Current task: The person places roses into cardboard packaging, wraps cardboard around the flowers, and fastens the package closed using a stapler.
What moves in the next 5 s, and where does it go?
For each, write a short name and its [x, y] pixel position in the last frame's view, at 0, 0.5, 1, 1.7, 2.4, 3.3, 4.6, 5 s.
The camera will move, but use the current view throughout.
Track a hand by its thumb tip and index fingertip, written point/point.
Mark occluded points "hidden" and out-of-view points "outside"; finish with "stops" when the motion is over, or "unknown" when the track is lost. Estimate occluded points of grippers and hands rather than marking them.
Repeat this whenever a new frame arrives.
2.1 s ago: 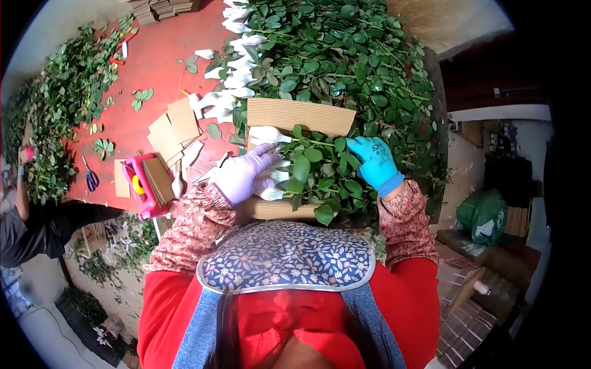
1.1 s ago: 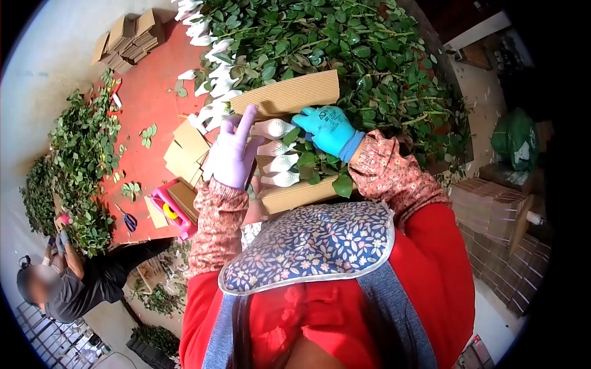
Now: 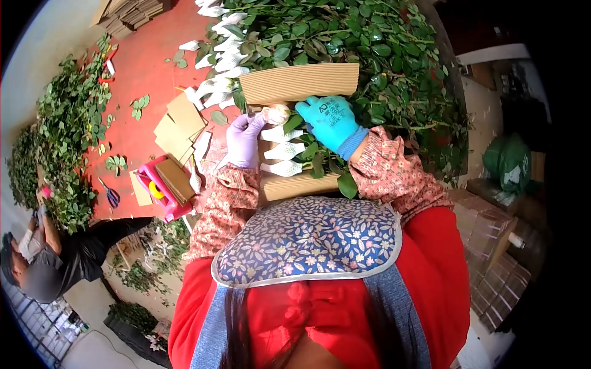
pale pink rose with leafy stem: [299, 134] [299, 134] [289, 132] [282, 131] stops
pale pink rose with leafy stem: [303, 149] [303, 149] [303, 149] [301, 147] [287, 144] stops
pale pink rose with leafy stem: [301, 168] [301, 168] [301, 168] [301, 168] [301, 168] [295, 166] [292, 165] [288, 165]
white mesh bud sleeve: [223, 163] [232, 153] hidden hidden hidden hidden hidden hidden
left hand: [265, 118]/[264, 118] [212, 134]/[217, 129] [252, 128]/[255, 131] [270, 154]/[269, 151] [210, 154]/[193, 147] [270, 171]/[263, 164] [264, 163]/[262, 144] [260, 166]/[262, 145]
right hand: [309, 120]/[305, 106] [313, 122]/[304, 102] [313, 128]/[311, 125] [322, 148]/[312, 140] [318, 145]/[303, 129] [306, 165]/[310, 165] [317, 167]/[308, 161] [309, 166]/[297, 159]

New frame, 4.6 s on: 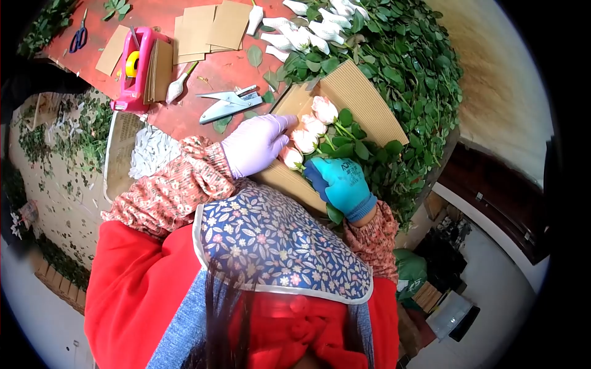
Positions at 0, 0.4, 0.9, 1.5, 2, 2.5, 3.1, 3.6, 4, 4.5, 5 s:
pale pink rose with leafy stem: [295, 161] [295, 159] [294, 158] [294, 159] [303, 162] hidden hidden hidden hidden [311, 167] hidden
left hand: [283, 139]/[295, 122] [274, 138]/[292, 122] [270, 137]/[288, 121] [262, 132]/[289, 128] [283, 165]/[306, 164] [293, 164]/[322, 157] [293, 166]/[329, 148] [292, 164]/[325, 146] [292, 163]/[322, 147] [294, 159]/[334, 136] [295, 165]/[326, 158]
right hand: [316, 180]/[313, 169] [313, 175]/[309, 161] [317, 181]/[308, 163] [314, 175]/[308, 163] [328, 165]/[333, 160] [325, 158]/[325, 159] [329, 147]/[329, 138] [334, 136]/[341, 124] [335, 138]/[337, 119] [331, 146]/[326, 126] [334, 143]/[336, 119]

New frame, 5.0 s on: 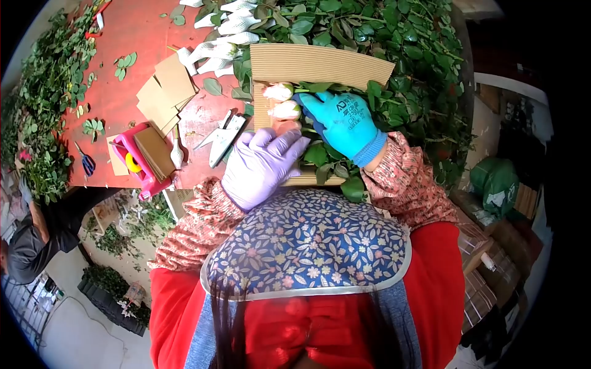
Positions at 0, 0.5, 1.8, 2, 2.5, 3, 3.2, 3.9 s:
left hand: [287, 165]/[306, 142] [286, 153]/[298, 136] [284, 150]/[291, 139] [285, 149]/[291, 138] [286, 149]/[293, 138] [287, 150]/[293, 137] [288, 152]/[290, 140] [284, 157]/[289, 138]
right hand: [316, 116]/[300, 94] [314, 127]/[304, 105] [390, 105]/[387, 98] [394, 104]/[388, 97] [396, 104]/[388, 91] [399, 104]/[391, 88] [403, 103]/[398, 77] [307, 118]/[295, 89]

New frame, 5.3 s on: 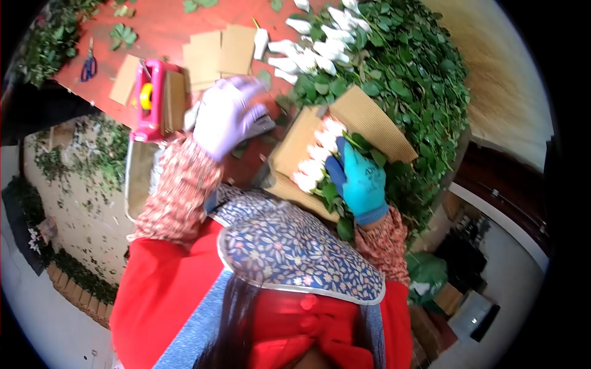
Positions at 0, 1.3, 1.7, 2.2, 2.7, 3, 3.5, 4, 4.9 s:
corrugated cardboard wrap: [337, 153] [337, 153] [337, 153] [337, 153] [345, 139] [349, 147] [333, 155] [334, 143] [334, 147]
small flat cardboard sheet: [237, 50] [309, 148] [309, 152] [320, 138] [322, 133] [323, 136] [335, 140] [335, 140] hidden
left hand: [262, 110]/[260, 88] [310, 168]/[304, 155] [320, 169]/[330, 142] [320, 157]/[329, 128] [316, 150]/[326, 124] [314, 148]/[322, 131] [321, 193]/[333, 175] [308, 184]/[335, 142] [311, 170]/[325, 129]
right hand: [329, 161]/[341, 140] [344, 155]/[339, 164] [339, 150]/[337, 156] [336, 209]/[335, 192] [344, 190]/[351, 187] [352, 186]/[356, 187] [340, 174]/[342, 174] [380, 129]/[394, 109] [343, 133]/[347, 127]

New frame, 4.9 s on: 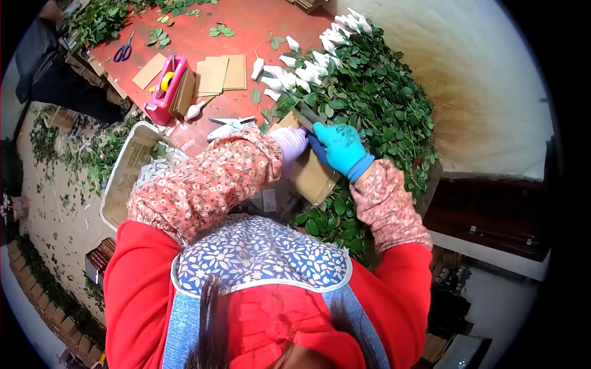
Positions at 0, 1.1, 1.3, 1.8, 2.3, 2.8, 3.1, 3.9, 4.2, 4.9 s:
silver plier stapler: [232, 127] [232, 127] [232, 127] [232, 127] [232, 127] hidden hidden hidden hidden [246, 132]
left hand: [284, 173]/[299, 141] [276, 140]/[274, 143] [277, 144]/[272, 147] [286, 139]/[274, 144] [281, 134]/[274, 138] [281, 135]/[273, 138] [280, 133]/[272, 136] [287, 137]/[280, 140] [296, 144]/[285, 146] [230, 148]/[236, 123]
right hand: [313, 137]/[317, 133] [307, 160]/[307, 157] [306, 160]/[306, 158] [312, 162]/[313, 141] [355, 208]/[364, 202] [335, 200]/[341, 200] [356, 227]/[347, 224] [308, 233]/[314, 227] [290, 180]/[320, 151] [296, 181]/[313, 156]

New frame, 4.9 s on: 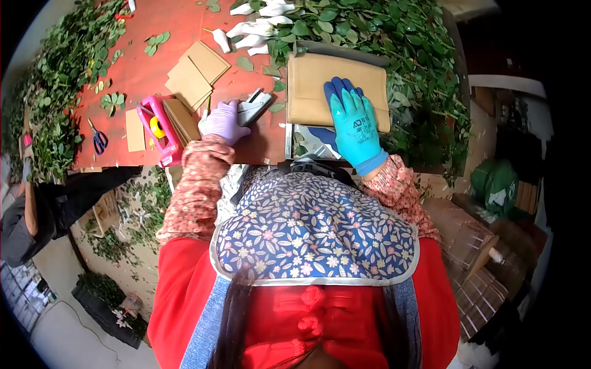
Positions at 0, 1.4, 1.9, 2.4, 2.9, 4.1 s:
silver plier stapler: [249, 108] [285, 98] [243, 75] [274, 78] [271, 49] [272, 123]
left hand: [248, 132]/[236, 106] [260, 118]/[263, 108] [251, 102]/[252, 89] [304, 84]/[285, 76] [294, 58]/[277, 51] [269, 110]/[268, 103]
right hand: [330, 121]/[328, 86] [330, 124]/[334, 92] [400, 108]/[397, 92] [407, 99]/[393, 82] [409, 101]/[397, 88] [398, 85]/[386, 76]

